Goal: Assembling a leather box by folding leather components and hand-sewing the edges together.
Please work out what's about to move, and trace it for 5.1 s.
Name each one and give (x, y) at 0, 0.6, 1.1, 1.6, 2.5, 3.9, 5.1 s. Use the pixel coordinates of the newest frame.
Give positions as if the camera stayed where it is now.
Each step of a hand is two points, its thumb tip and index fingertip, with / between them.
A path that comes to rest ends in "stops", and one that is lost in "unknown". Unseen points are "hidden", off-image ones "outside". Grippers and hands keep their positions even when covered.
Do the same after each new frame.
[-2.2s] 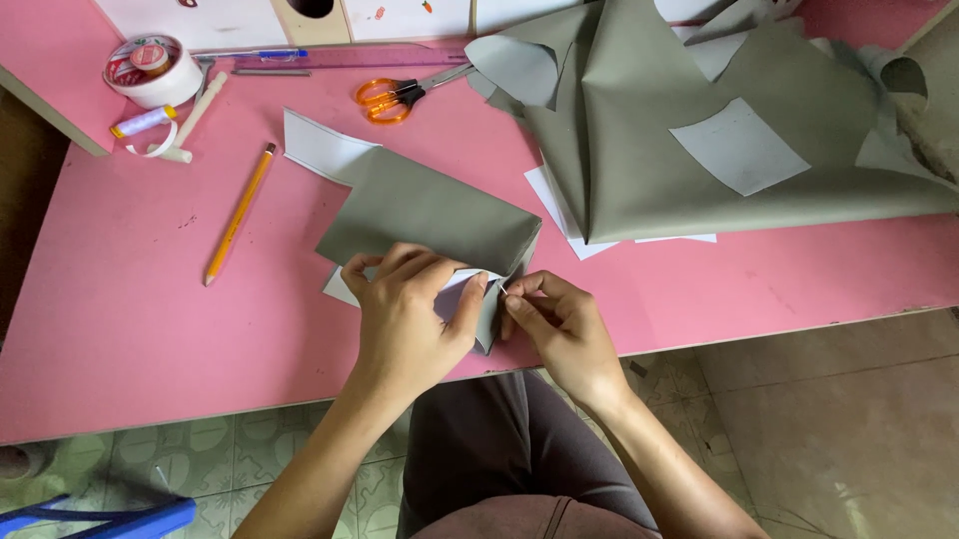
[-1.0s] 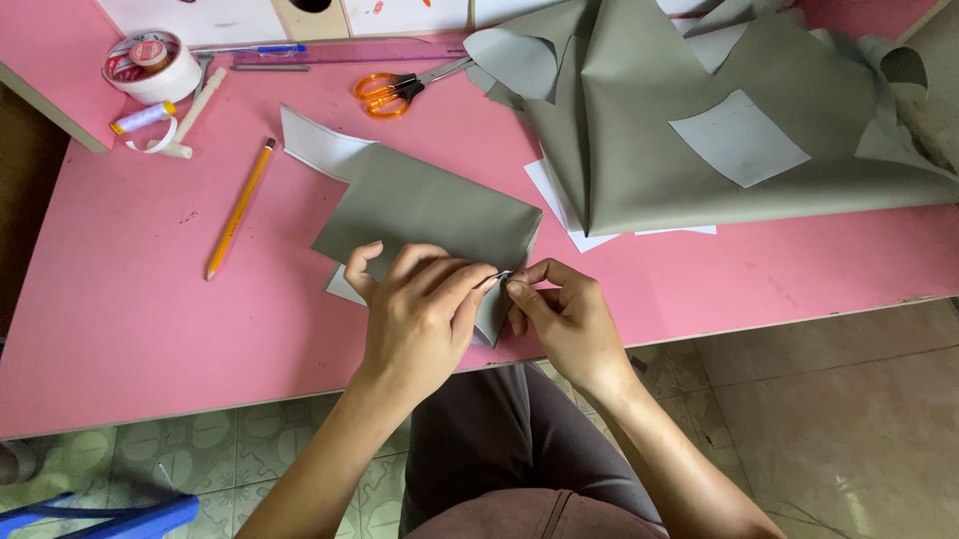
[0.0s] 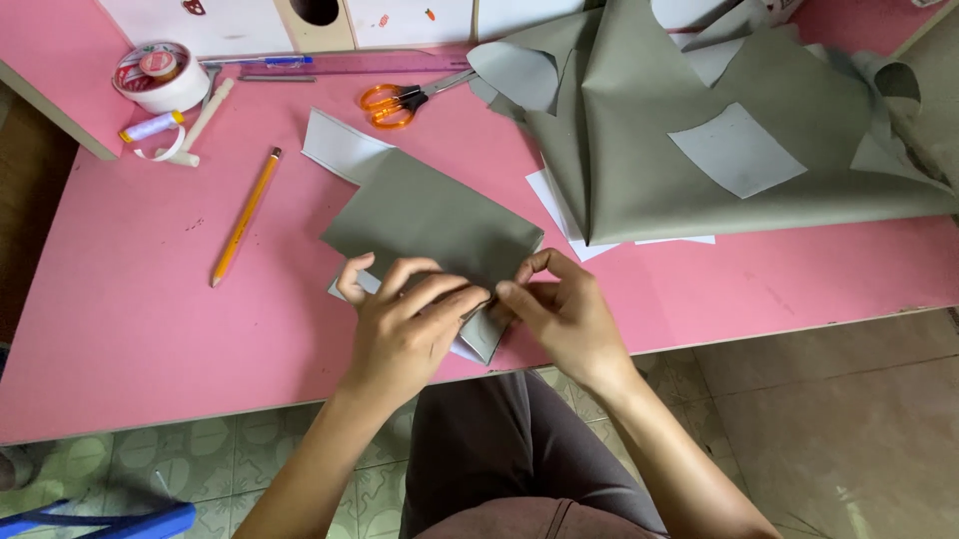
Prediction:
grey-green leather box piece with white lining: (432, 237) (422, 248) (435, 245) (432, 247) (436, 211) (437, 220) (428, 216)
sewing needle with thread: (491, 298) (575, 245) (654, 196) (585, 215) (505, 265) (461, 292) (472, 304)
left hand: (456, 291)/(484, 296) (457, 310)/(467, 315) (445, 299)/(460, 307) (475, 345)/(458, 281) (437, 289)/(442, 284) (438, 280)/(438, 284) (442, 304)/(454, 302)
right hand: (501, 291)/(507, 289) (586, 206)/(538, 244) (658, 198)/(635, 230) (596, 222)/(571, 208) (513, 279)/(505, 279) (472, 304)/(456, 312) (481, 314)/(469, 312)

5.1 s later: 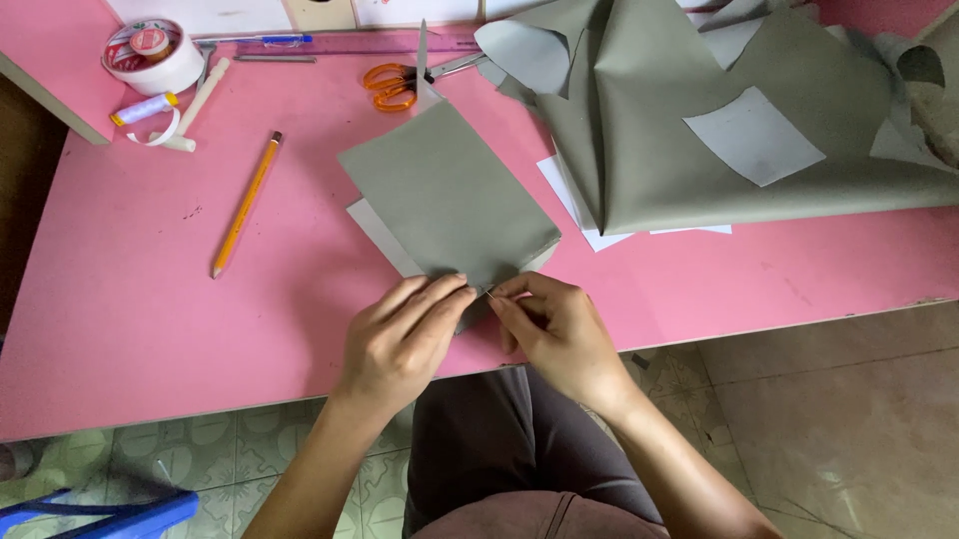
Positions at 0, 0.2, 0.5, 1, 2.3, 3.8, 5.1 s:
sewing needle with thread: (489, 293) hidden hidden hidden (469, 279) (449, 240) (451, 273)
left hand: (460, 294)/(474, 292) (456, 292)/(472, 296) (451, 292)/(471, 294) (449, 288)/(470, 294) (449, 282)/(465, 287) (447, 284)/(433, 316) (442, 276)/(441, 306)
right hand: (499, 305)/(485, 302) (553, 310)/(530, 262) (531, 251)/(505, 241) (490, 260)/(493, 278) (473, 271)/(479, 283) (459, 244)/(456, 246) (451, 256)/(436, 250)

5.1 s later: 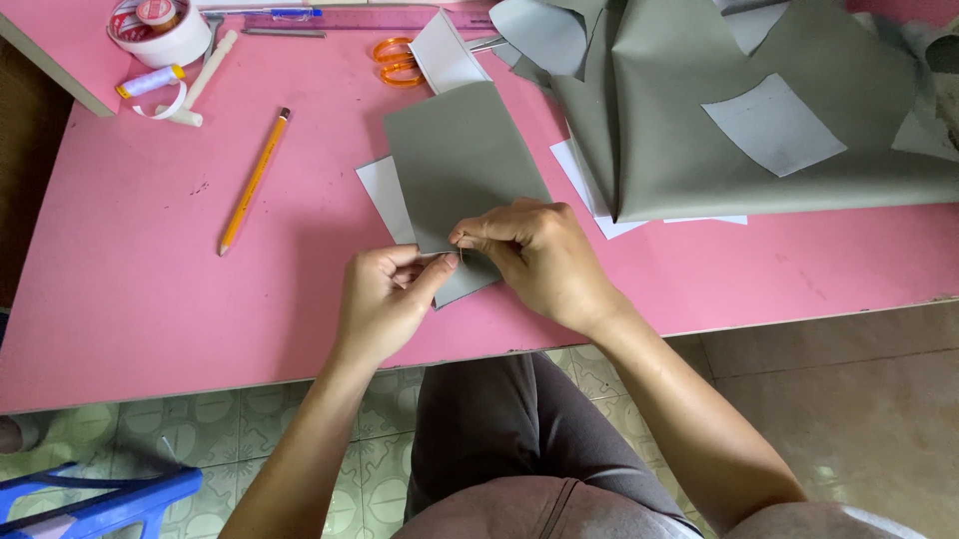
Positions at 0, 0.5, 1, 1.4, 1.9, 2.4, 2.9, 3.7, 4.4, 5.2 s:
grey-green leather box piece with white lining: (465, 177) (465, 176) (465, 175) (465, 172) (465, 171) (483, 166) (521, 154) (599, 239) (691, 298) (713, 301)
left hand: (452, 257)/(451, 287) (451, 257)/(454, 279) (447, 253)/(455, 265) (453, 268)/(452, 241) (458, 263)/(433, 249) (519, 270)/(560, 264) (572, 278)/(591, 281) (567, 379)/(567, 387) (602, 363)/(610, 366) (626, 348)/(625, 366)
right hand: (463, 236)/(447, 230) (469, 240)/(451, 245) (476, 220)/(463, 218) (472, 217)/(462, 213) (475, 221)/(463, 216) (546, 270)/(537, 259) (578, 292)/(576, 297) (574, 387)/(590, 402) (590, 397)/(605, 417) (601, 370)/(624, 392)

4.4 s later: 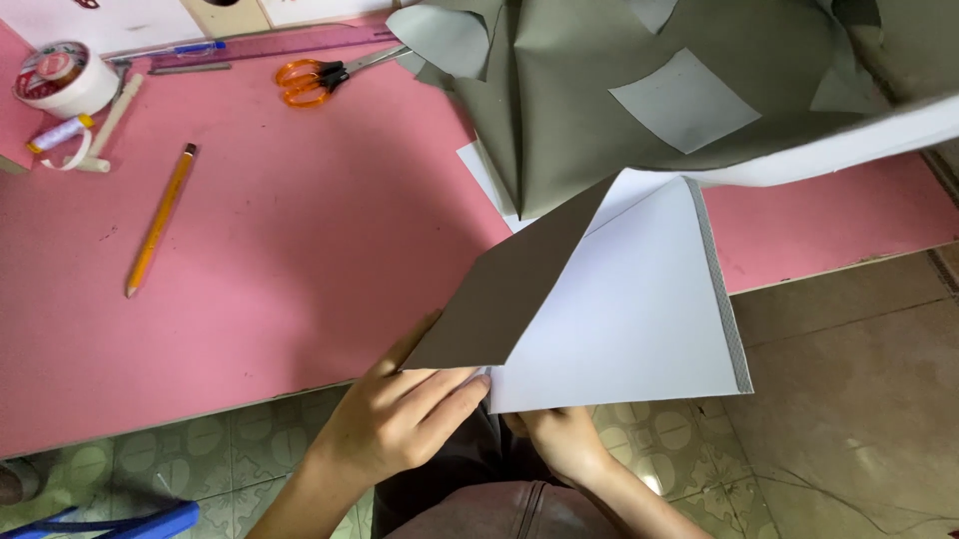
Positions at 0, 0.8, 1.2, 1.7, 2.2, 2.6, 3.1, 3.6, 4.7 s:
grey-green leather box piece with white lining: (584, 292) (601, 294) (591, 295) (444, 207) (381, 230) (381, 235) (383, 237) (388, 220) (381, 229)
left hand: (467, 372)/(478, 375) (481, 355)/(493, 372) (462, 339)/(483, 337) (467, 349)/(470, 349) (409, 319)/(426, 320) (403, 317)/(390, 337) (388, 326)/(398, 320) (361, 306)/(368, 310) (297, 260)/(301, 256)
right hand: (516, 400)/(527, 420) (516, 372)/(535, 393) (514, 362)/(537, 384) (490, 339)/(486, 351) (509, 294)/(499, 278) (497, 276)/(479, 237) (461, 287)/(451, 283) (470, 281)/(464, 258) (465, 287)/(453, 249)

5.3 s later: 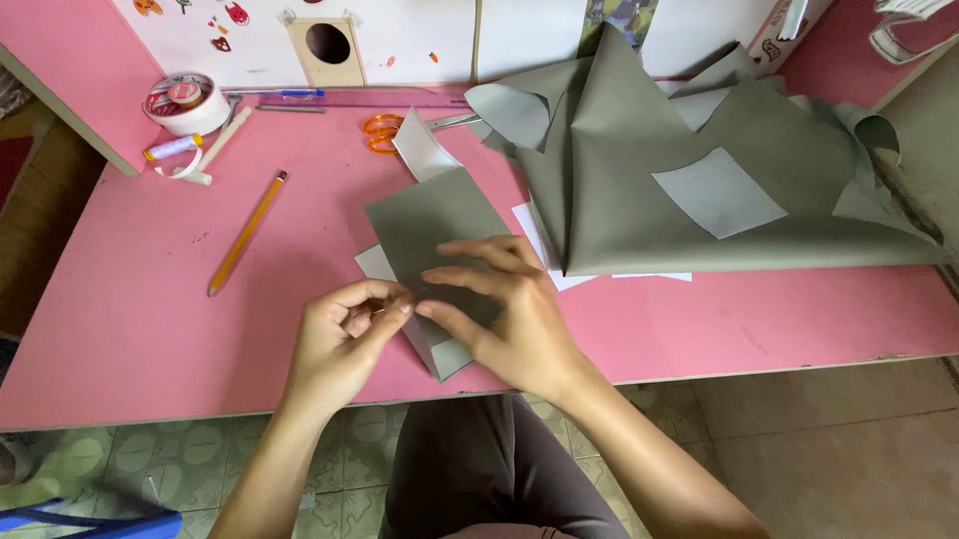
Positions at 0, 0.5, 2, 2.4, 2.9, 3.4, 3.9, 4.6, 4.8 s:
sewing needle with thread: (399, 307) (397, 295) (407, 339) (403, 347) (392, 324) (381, 300) (409, 326) (523, 282) (606, 247)
left hand: (412, 306)/(416, 300) (388, 288)/(395, 285) (403, 343)/(377, 384) (396, 346)/(363, 383) (393, 331)/(422, 324) (371, 317)/(393, 272) (385, 313)/(388, 236) (427, 320)/(425, 274) (413, 313)/(441, 269)
right hand: (426, 306)/(427, 281) (453, 294)/(456, 298) (494, 322)/(489, 305) (498, 322)/(491, 309) (530, 286)/(516, 278) (543, 278)/(541, 255) (420, 334)/(404, 312) (531, 280)/(517, 284) (595, 272)/(585, 270)

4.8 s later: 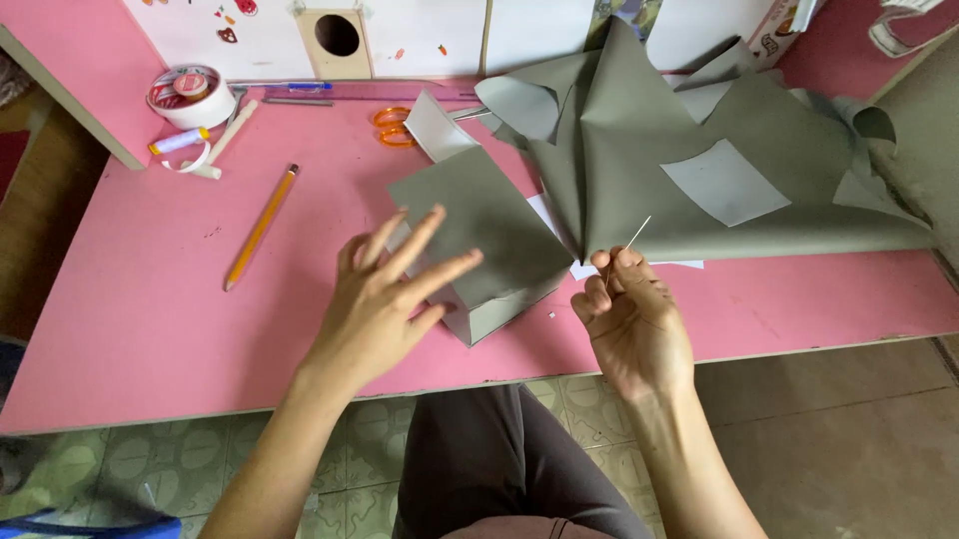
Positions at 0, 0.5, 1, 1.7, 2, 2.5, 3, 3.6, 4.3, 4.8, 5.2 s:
grey-green leather box piece with white lining: (482, 240) (501, 289) (616, 294) (577, 313) (565, 311) (575, 292) (576, 292) (584, 284) (581, 290) (576, 289) (574, 285)
sewing needle with thread: (637, 234) (672, 254) (602, 235) (521, 214) (496, 222) (494, 209) (494, 205) (496, 201) (505, 203) (511, 196) (505, 194)
left hand: (442, 304)/(473, 258) (560, 287)/(581, 273) (622, 150)/(601, 195) (502, 227)/(498, 199) (485, 226)/(488, 199) (493, 198)/(494, 196) (482, 181)/(493, 194) (502, 209)/(503, 194) (488, 232)/(501, 180) (479, 215)/(490, 189) (481, 212)/(494, 185)
right hand: (626, 258)/(616, 257) (664, 292)/(651, 280) (671, 152)/(655, 149) (542, 225)/(525, 217) (522, 235)/(503, 226) (523, 225)/(503, 214) (528, 224)/(508, 209) (528, 219)/(505, 204) (531, 215)/(514, 208) (534, 191)/(515, 190) (531, 194)/(510, 189)

